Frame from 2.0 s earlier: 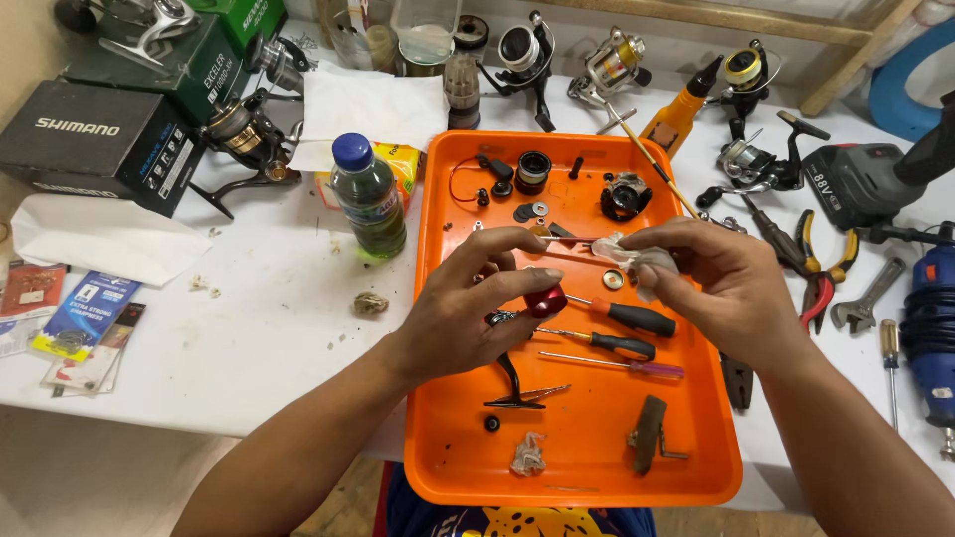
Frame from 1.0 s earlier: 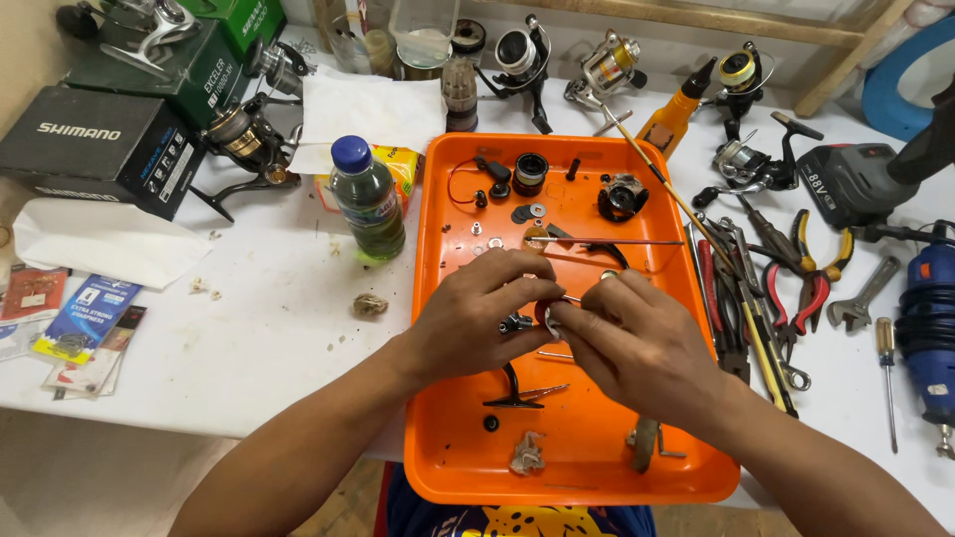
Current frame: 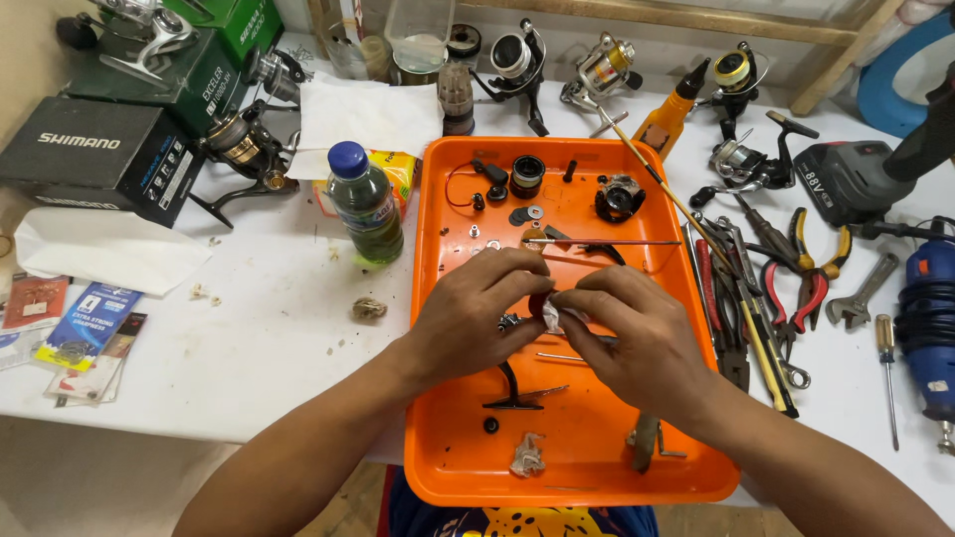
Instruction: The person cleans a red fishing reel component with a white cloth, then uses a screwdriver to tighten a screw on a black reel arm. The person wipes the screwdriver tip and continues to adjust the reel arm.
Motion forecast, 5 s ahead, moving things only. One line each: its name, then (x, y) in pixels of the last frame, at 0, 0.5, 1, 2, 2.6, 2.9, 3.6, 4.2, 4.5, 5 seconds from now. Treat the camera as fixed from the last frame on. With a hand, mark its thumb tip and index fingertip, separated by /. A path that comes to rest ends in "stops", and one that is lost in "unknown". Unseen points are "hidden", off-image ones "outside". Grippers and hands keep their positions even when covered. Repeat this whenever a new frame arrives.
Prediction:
red cylindrical reel component: (539, 306) (548, 315) (553, 322) (555, 307) (561, 324) (552, 307) (557, 312) (548, 310) (540, 304) (549, 339)
white cleaning cloth: (555, 315) (574, 310) (573, 311) (572, 315) (577, 335) (594, 308) (592, 313) (582, 302) (609, 310) (584, 330)
left hand: (549, 311)/(554, 286) (564, 323)/(546, 300) (570, 345)/(556, 301) (555, 327)/(562, 286) (557, 348)/(564, 307) (545, 332)/(553, 286) (555, 333)/(558, 287) (548, 331)/(558, 291) (528, 308)/(549, 298) (546, 331)/(553, 349)
right hand: (556, 310)/(553, 298) (561, 312)/(564, 301) (557, 325)/(555, 322) (569, 320)/(558, 307) (587, 327)/(576, 332) (613, 312)/(603, 310) (586, 332)/(575, 320) (572, 322)/(553, 313) (613, 327)/(613, 313) (576, 337)/(569, 341)

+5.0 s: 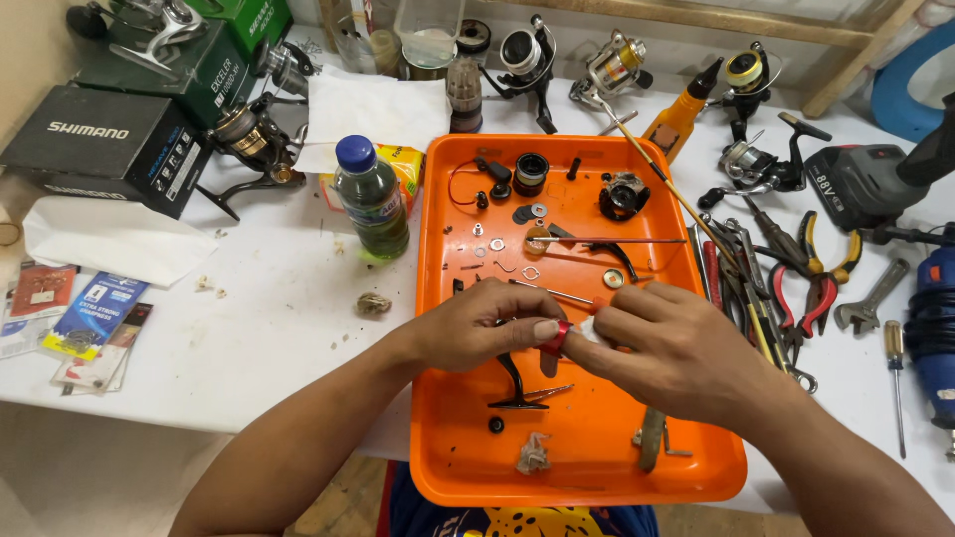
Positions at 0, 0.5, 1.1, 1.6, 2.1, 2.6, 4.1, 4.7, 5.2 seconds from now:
red cylindrical reel component: (555, 337) (540, 322) (541, 321) (523, 310) (554, 335) (555, 307) (558, 297) (566, 318) (571, 318)
white cleaning cloth: (591, 330) (574, 316) (569, 313) (604, 324) (609, 338) (584, 323) (600, 305) (578, 295) (582, 292)
left hand: (553, 329)/(559, 348) (546, 299)/(541, 348) (550, 289)/(534, 352) (529, 275)/(515, 342) (527, 340)/(565, 317) (552, 334)/(557, 288) (554, 321)/(565, 273) (558, 336)/(563, 268) (567, 342)/(564, 237)
right hand: (583, 336)/(576, 340) (566, 335)/(555, 326) (569, 330)/(562, 328) (597, 342)/(609, 323) (615, 346)/(605, 328) (578, 327)/(562, 315) (588, 307)/(584, 296) (583, 308)/(572, 301) (589, 298)/(577, 295)

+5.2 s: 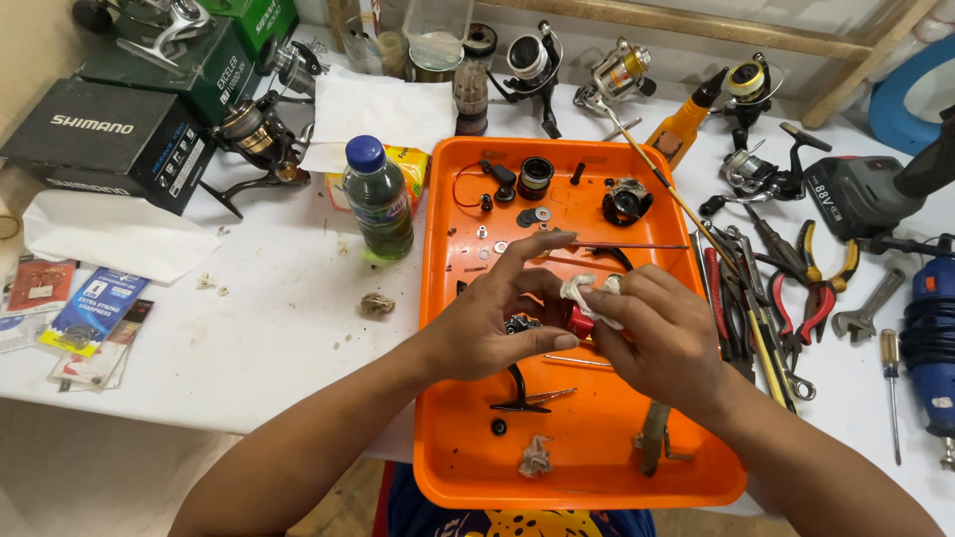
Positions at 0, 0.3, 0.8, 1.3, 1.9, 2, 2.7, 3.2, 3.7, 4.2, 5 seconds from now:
red cylindrical reel component: (579, 321) (576, 327) (578, 327) hidden hidden hidden hidden hidden (559, 299) (561, 322) (550, 318)
white cleaning cloth: (589, 295) (583, 302) (582, 298) (578, 303) (576, 311) (577, 308) (578, 304) (577, 307) (652, 267) (661, 326) (576, 316)
left hand: (575, 345)/(572, 240) (574, 345)/(575, 246) (575, 341)/(574, 241) (571, 336)/(566, 242) (567, 336)/(563, 242) (571, 342)/(563, 238) (571, 346)/(569, 234) (571, 342)/(568, 232) (543, 313)/(561, 236) (541, 334)/(562, 298) (543, 336)/(561, 303)
right hand: (596, 302)/(584, 298) (589, 312)/(580, 308) (589, 309)/(577, 300) (584, 307)/(577, 303) (585, 315)/(573, 317) (587, 312)/(578, 308) (591, 305)/(579, 306) (591, 317)/(579, 316) (662, 279)/(658, 262) (647, 344)/(686, 314) (585, 362)/(560, 331)

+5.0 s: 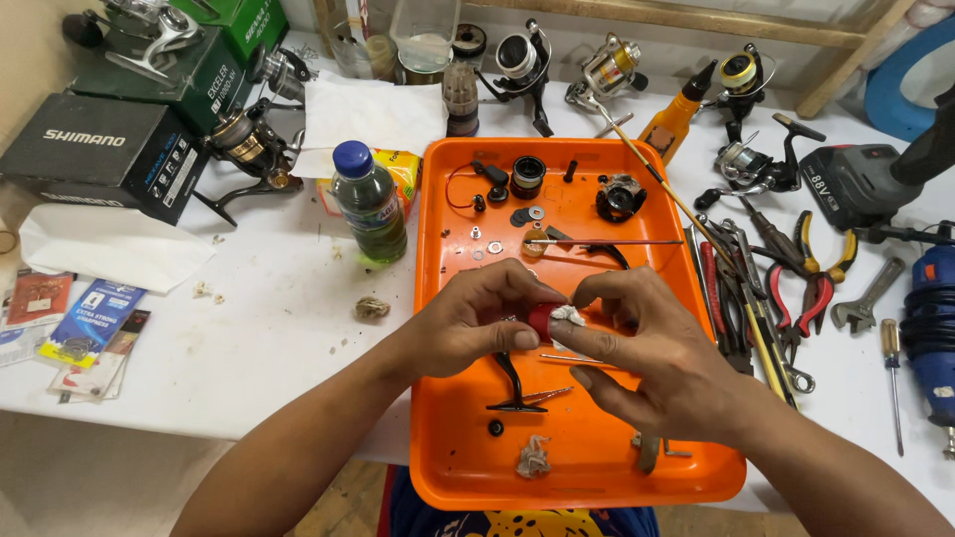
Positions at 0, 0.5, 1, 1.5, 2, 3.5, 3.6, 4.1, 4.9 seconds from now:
white cleaning cloth: (567, 316) (575, 322) (584, 334) (577, 342) (570, 349) (576, 353) (615, 327) (560, 343) (574, 346)
left hand: (534, 338)/(553, 304) (550, 333)/(560, 311) (539, 299)/(562, 329) (561, 327)/(539, 355) (526, 299)/(541, 345) (548, 348)/(559, 313) (536, 337)/(552, 302) (547, 351)/(552, 311) (557, 362)/(559, 311)
right hand: (578, 363)/(551, 333) (578, 332)/(575, 323) (601, 350)/(586, 328) (564, 354)/(558, 346) (585, 360)/(580, 341) (575, 360)/(569, 343) (604, 343)/(606, 319) (563, 342)/(560, 331) (572, 356)/(568, 340)

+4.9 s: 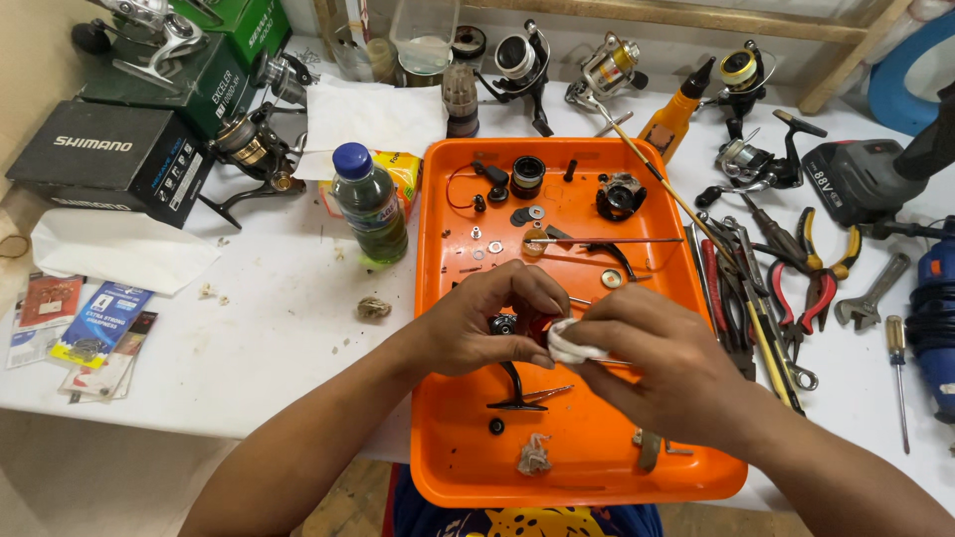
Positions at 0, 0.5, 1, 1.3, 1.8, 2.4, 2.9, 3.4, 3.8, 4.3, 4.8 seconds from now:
red cylindrical reel component: (546, 328) (548, 323) (548, 331) (540, 328) (543, 304) (554, 326) (568, 336) (554, 305) (558, 305) (542, 297) (555, 310)
white cleaning cloth: (570, 343) (608, 331) (578, 342) (570, 339) (642, 292) (600, 329) (599, 339) (606, 298) (593, 289) (558, 289) (604, 285)
left hand: (554, 359)/(555, 309) (550, 348)/(550, 306) (557, 361)/(553, 318) (554, 336)/(545, 316) (539, 332)/(549, 281) (552, 353)/(560, 309) (572, 360)/(571, 320) (558, 323)/(559, 280) (557, 320)/(558, 266) (543, 311)/(536, 245) (555, 327)/(539, 258)
right hand: (568, 353)/(563, 338) (594, 353)/(591, 342) (579, 352)/(576, 335) (551, 357)/(551, 335) (631, 311)/(627, 292) (589, 343)/(595, 321) (583, 342)/(590, 313) (603, 300)/(585, 275) (594, 299)/(575, 267) (575, 306)/(546, 268) (615, 287)/(588, 265)

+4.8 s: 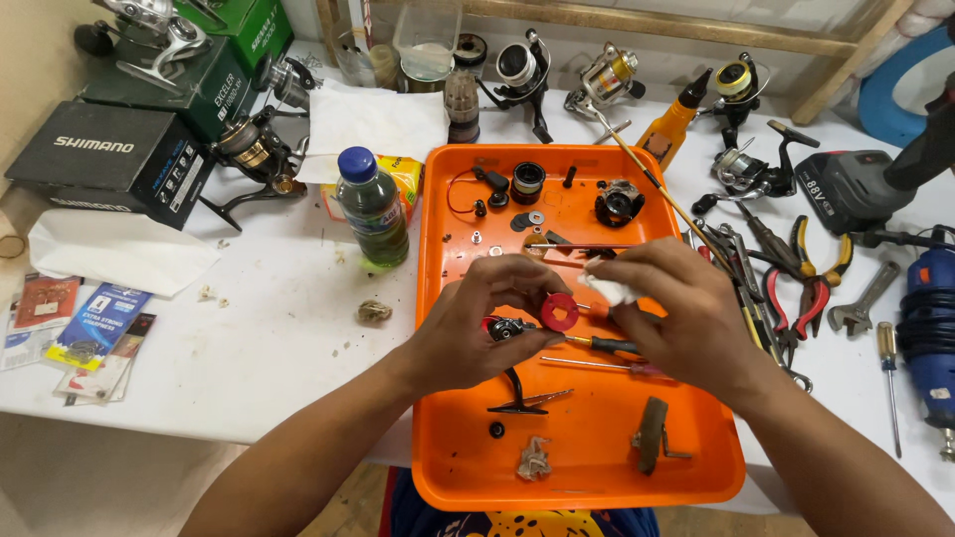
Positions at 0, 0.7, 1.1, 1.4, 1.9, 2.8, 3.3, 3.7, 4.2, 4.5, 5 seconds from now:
red cylindrical reel component: (558, 312) (582, 362) (578, 362) (578, 364) (586, 390) (587, 405) (584, 404) (584, 402) (582, 382) (578, 367) (578, 362)
white cleaning cloth: (606, 288) (619, 353) (601, 363) (606, 366) (632, 392) (629, 410) (627, 410) (627, 407) (623, 394) (613, 377) (611, 376)
left hand: (558, 329)/(543, 261) (579, 370)/(579, 355) (579, 371)/(574, 342) (578, 375)/(573, 343) (574, 410)/(571, 375) (578, 439)/(575, 392) (580, 439)/(574, 393) (578, 435)/(580, 393) (576, 405)/(571, 371) (575, 374)/(578, 346) (571, 368)/(582, 336)
right hand: (616, 291)/(591, 268) (597, 334)/(604, 358) (586, 343)/(596, 376) (596, 336)/(604, 384) (612, 376)/(585, 408) (602, 388)/(621, 419) (596, 389)/(617, 420) (599, 387)/(608, 429) (596, 373)/(594, 412) (580, 355)/(590, 393) (592, 358)/(599, 391)

